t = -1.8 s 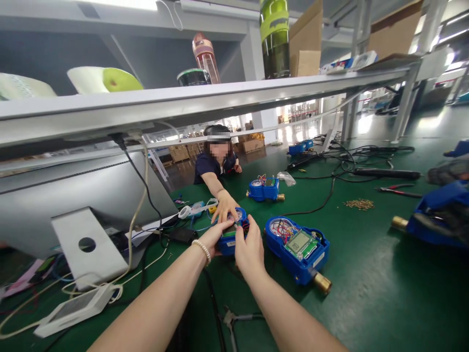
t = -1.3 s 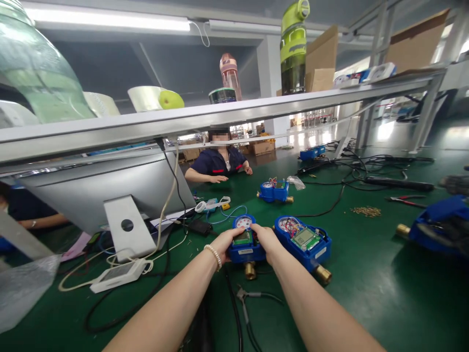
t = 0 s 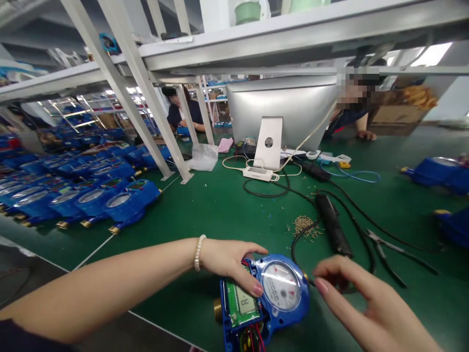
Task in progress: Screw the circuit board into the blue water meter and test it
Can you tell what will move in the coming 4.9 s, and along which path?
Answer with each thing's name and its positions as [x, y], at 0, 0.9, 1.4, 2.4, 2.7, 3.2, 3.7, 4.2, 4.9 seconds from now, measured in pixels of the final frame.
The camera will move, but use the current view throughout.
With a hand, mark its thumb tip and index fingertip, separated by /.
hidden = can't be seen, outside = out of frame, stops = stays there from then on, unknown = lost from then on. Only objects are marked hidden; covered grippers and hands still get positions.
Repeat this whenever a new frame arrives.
blue water meter with LCD circuit board: [262, 298] [272, 319] [285, 327] [292, 332] [292, 327] [292, 328] [293, 326] [296, 332] [299, 331]
left hand: [262, 301]/[269, 255] [272, 322]/[297, 239] [253, 274]/[253, 241] [278, 333]/[270, 265] [276, 324]/[277, 266] [274, 328]/[276, 267] [272, 318]/[280, 267] [278, 326]/[286, 268] [276, 316]/[288, 272]
right hand: [307, 272]/[306, 274] [263, 283]/[263, 288] [290, 290]/[282, 291] [304, 301]/[297, 298] [303, 299]/[297, 297] [304, 298]/[294, 294] [303, 298]/[294, 297] [304, 296]/[297, 297] [309, 319]/[310, 261]

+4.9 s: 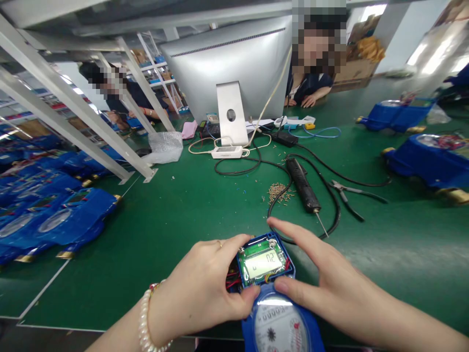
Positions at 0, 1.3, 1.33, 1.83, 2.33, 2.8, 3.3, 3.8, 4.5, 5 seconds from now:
blue water meter with LCD circuit board: [270, 290] [268, 292] [267, 292] [268, 292] [266, 289] [269, 287] [268, 279] [264, 264] [259, 247] [260, 242]
black electric screwdriver: [302, 184] [302, 184] [302, 184] [302, 184] [302, 184] [302, 184] [302, 184] [302, 184] [316, 182] [367, 129]
left hand: [249, 284]/[256, 240] [247, 286]/[254, 237] [247, 286]/[254, 237] [266, 297]/[257, 235] [261, 278]/[252, 238] [264, 276]/[249, 239] unknown
right hand: [279, 276]/[277, 222] [273, 276]/[264, 236] [273, 276]/[264, 235] [273, 275]/[264, 234] [292, 254]/[276, 226] [293, 256]/[278, 230] [291, 300]/[285, 262] unknown

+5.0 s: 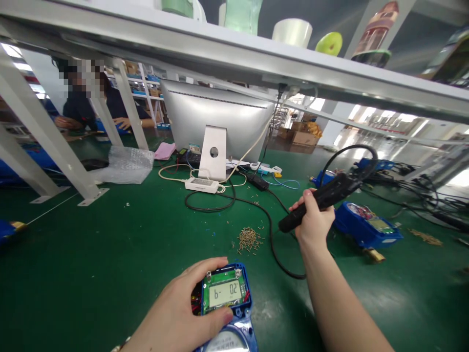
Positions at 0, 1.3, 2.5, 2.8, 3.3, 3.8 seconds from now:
blue water meter with LCD circuit board: [226, 315] [226, 309] [221, 327] [222, 328] stops
black electric screwdriver: [320, 200] [310, 218] hidden [289, 236] [270, 187] [281, 182]
left hand: [221, 308]/[227, 261] [226, 313]/[229, 263] [234, 327]/[229, 260] [236, 330]/[231, 261] [238, 334]/[233, 265] [239, 324]/[234, 265]
right hand: [307, 190]/[311, 191] [325, 195]/[309, 186] unknown

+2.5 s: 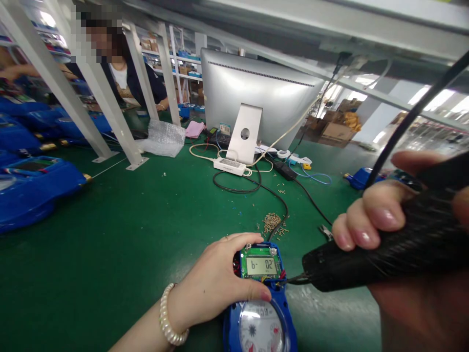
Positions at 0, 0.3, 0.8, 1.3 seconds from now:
black electric screwdriver: hidden [395, 218] [386, 151] [390, 152]

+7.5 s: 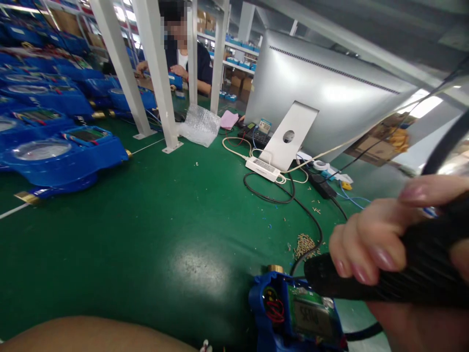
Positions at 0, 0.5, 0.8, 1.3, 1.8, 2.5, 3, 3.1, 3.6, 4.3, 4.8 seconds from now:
blue water meter with LCD circuit board: hidden [300, 347] outside outside outside stops
black electric screwdriver: [399, 264] outside [362, 264] [359, 283] stops

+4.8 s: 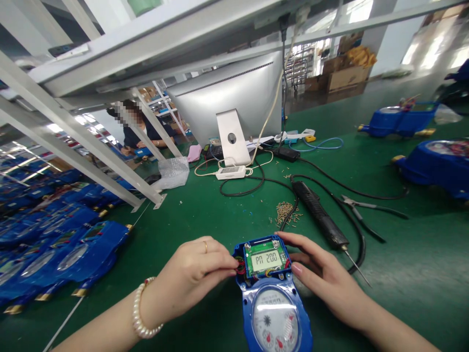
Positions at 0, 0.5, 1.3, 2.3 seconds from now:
left hand: [233, 271]/[242, 271] [237, 271]/[240, 274] [242, 269]/[241, 279] [246, 289]/[256, 261]
right hand: [292, 263]/[281, 236] [293, 262]/[281, 236] [291, 261]/[279, 235] [278, 298]/[282, 242]

